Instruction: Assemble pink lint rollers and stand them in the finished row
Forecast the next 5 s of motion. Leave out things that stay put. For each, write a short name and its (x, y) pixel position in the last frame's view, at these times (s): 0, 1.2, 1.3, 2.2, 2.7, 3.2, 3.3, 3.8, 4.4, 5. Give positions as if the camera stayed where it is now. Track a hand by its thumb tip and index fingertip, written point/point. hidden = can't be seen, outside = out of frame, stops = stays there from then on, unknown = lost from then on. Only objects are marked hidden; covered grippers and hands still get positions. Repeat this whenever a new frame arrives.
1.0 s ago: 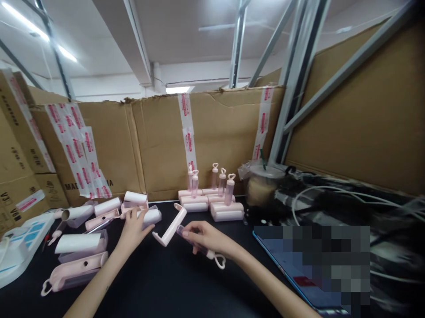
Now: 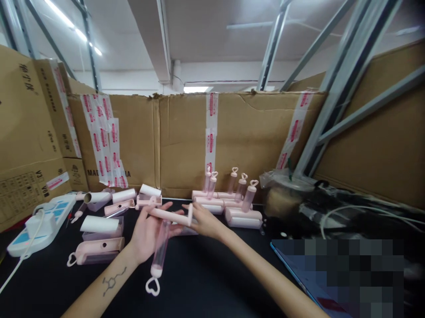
pink roller frame with heart handle: (169, 216) (192, 258) (190, 258) (182, 260) stops
white adhesive roll: hidden (218, 241) (217, 239) (162, 223) (160, 229) (162, 231) (162, 232) (163, 236) (158, 234) (156, 215)
clear purple roller cover: (186, 230) (191, 222) stops
round pink end cap: hidden (176, 226) (176, 226) hidden hidden (180, 228) (183, 226) (172, 214) (164, 215) hidden
round pink end cap: hidden (197, 225) (197, 225) (197, 225) (197, 225) (197, 225) (197, 225) (197, 225) (197, 225) (181, 214)
left hand: (157, 205)/(174, 204) (181, 229)/(182, 241) (181, 235)/(176, 244) (169, 213)/(164, 206) (169, 212)/(167, 215) (171, 214)/(169, 217) (172, 215)/(169, 218) (170, 213)/(172, 218) (160, 209)/(168, 219) (145, 203)/(154, 202)
right hand: (186, 221)/(182, 213) (200, 230)/(197, 218) (205, 240)/(201, 217) (179, 225)/(175, 223) (179, 221)/(176, 219) (187, 229)/(179, 226) (188, 228)/(183, 225) (172, 209)/(173, 212) (175, 211)/(171, 209) (179, 214)/(179, 210)

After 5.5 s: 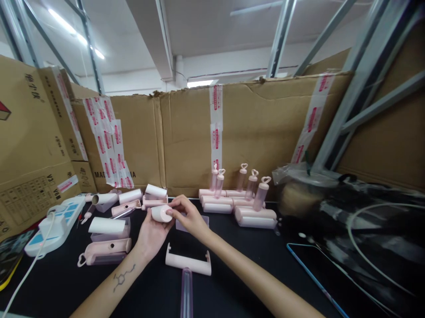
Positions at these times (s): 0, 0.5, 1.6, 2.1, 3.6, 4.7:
pink roller frame with heart handle: (189, 263) (189, 263) (202, 247) (195, 266) (191, 259) (197, 220)
white adhesive roll: (161, 214) (181, 217) (203, 233) (194, 250) (190, 245) (193, 232)
clear purple roller cover: (197, 224) (197, 224) (197, 224) (197, 224) (197, 224) (195, 241)
round pink end cap: (167, 214) (198, 222) hidden hidden hidden hidden
left hand: (152, 206)/(163, 202) (170, 217)/(174, 209) (186, 241)/(183, 219) (190, 236)/(187, 242) (188, 233)/(182, 241) (186, 243)/(179, 216)
right hand: (168, 210)/(171, 207) (192, 228)/(197, 216) (220, 240)/(217, 231) (212, 245)/(215, 259) (207, 274)/(202, 229) (200, 225)/(196, 222)

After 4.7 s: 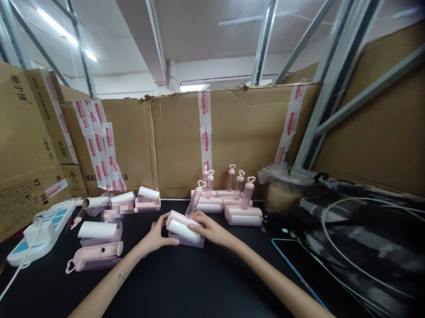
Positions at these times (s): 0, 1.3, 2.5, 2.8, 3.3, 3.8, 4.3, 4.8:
pink roller frame with heart handle: (187, 219) (172, 213) (179, 192) stops
white adhesive roll: (184, 231) (171, 221) (178, 199) stops
clear purple roller cover: (185, 240) (172, 226) (178, 202) stops
pink roller frame: (147, 205) (147, 205) (140, 206) (152, 216) (186, 243) (191, 249) (189, 250) (201, 218)
clear handle with heart loop: (147, 210) (147, 210) (140, 212) (154, 223) (193, 254) (198, 258) (215, 269) (184, 233)
white adhesive roll: (149, 193) (149, 193) (140, 194) (142, 206) (192, 228) stops
clear purple roller cover: (148, 200) (148, 200) hidden hidden (172, 214) (185, 220) (182, 215) (182, 215)
left hand: (177, 242)/(171, 217) (173, 234)/(157, 210) (164, 227)/(162, 219) (159, 220)/(156, 211) (169, 221)/(166, 209) (175, 213)/(175, 214) (214, 295)/(215, 269) (189, 236)/(189, 231)
right hand: (190, 224)/(186, 222) (178, 222)/(179, 207) (144, 216)/(148, 198) (155, 228)/(155, 215) (200, 262)/(196, 244) (206, 265)/(204, 250) (207, 252)/(207, 254) (211, 226)/(209, 223)

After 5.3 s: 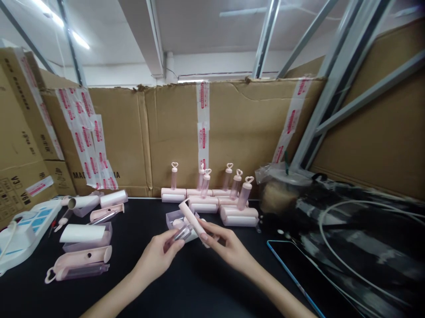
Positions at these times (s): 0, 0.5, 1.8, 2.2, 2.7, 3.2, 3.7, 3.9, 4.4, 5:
pink roller frame: (194, 222) (192, 225) (185, 267) stops
clear handle with heart loop: (177, 238) (174, 249) (180, 304) stops
white adhesive roll: (191, 234) (191, 234) (191, 234) (196, 227) (190, 227) (187, 222) (165, 238) (158, 225) (155, 211) (160, 216)
round pink end cap: hidden hidden (177, 222) (180, 214) (203, 215) (198, 210) (166, 213) hidden hidden hidden
round pink end cap: hidden hidden hidden hidden hidden hidden hidden (184, 212) (177, 196) (173, 209)
left hand: (183, 239)/(184, 239) (183, 238)/(188, 247) (183, 254)/(175, 260) (194, 241)/(195, 231) (182, 233)/(185, 219) (183, 226)/(180, 216) (167, 207)/(167, 200) (157, 202)/(158, 202) (144, 204)/(146, 205) (150, 209)/(155, 210)
right hand: (202, 234)/(194, 218) (204, 240)/(193, 224) (174, 216)/(180, 212) (177, 208)/(181, 209) (206, 210)/(202, 202) (200, 217)/(197, 202) (171, 203)/(170, 205) (176, 202)/(177, 200) (177, 196)/(175, 198) (173, 221)/(169, 206)

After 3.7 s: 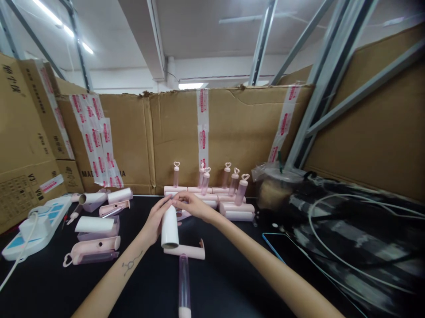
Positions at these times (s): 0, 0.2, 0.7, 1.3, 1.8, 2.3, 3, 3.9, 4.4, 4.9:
pink roller frame: (185, 252) (185, 252) (185, 252) (185, 252) (185, 252) (182, 238) (176, 239) (181, 244) stops
clear handle with heart loop: (184, 283) (184, 283) (184, 283) (184, 283) (184, 283) (185, 270) (172, 272) (181, 276) (184, 276) (191, 278)
white adhesive roll: (170, 227) (164, 217) (160, 206) (165, 209) (187, 202) (190, 219) (177, 228) (179, 233) stops
round pink end cap: hidden (186, 208) (179, 192) (176, 203) (201, 200) hidden hidden hidden hidden hidden
left hand: (171, 201)/(171, 196) (162, 197)/(162, 198) (149, 200)/(152, 201) (155, 204)/(160, 205) (170, 200)/(165, 197) (175, 248)/(170, 231) (169, 217)/(171, 222) (175, 221)/(174, 229) (175, 221)/(174, 227) (178, 222)/(177, 229)
right hand: (174, 198)/(173, 200) (179, 198)/(179, 197) (180, 193)/(178, 195) (177, 213)/(173, 200) (202, 197)/(200, 192) (203, 210)/(199, 207) (189, 233)/(186, 218) (191, 222)/(195, 230) (190, 220)/(198, 230) (188, 223)/(191, 238)

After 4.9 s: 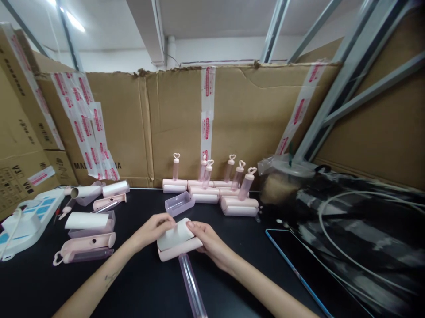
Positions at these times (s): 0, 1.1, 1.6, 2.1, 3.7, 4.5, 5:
pink roller frame: (181, 248) (178, 264) (178, 265) (179, 271) hidden (175, 219) (174, 190)
clear handle with heart loop: (191, 284) (189, 299) (187, 302) (190, 307) hidden (176, 203) (174, 177)
white adhesive roll: (176, 235) (170, 254) (170, 255) (174, 257) hidden (173, 229) (172, 198)
clear purple roller cover: (179, 203) (179, 203) (179, 203) (179, 203) (192, 247) (174, 233) (172, 203)
left hand: (177, 220)/(176, 227) (183, 223)/(181, 235) (182, 223)/(183, 237) (189, 223)/(194, 240) (175, 246)/(178, 222) (162, 229)/(163, 209) (165, 213)/(161, 200)
right hand: (188, 221)/(191, 237) (184, 233)/(188, 240) unknown

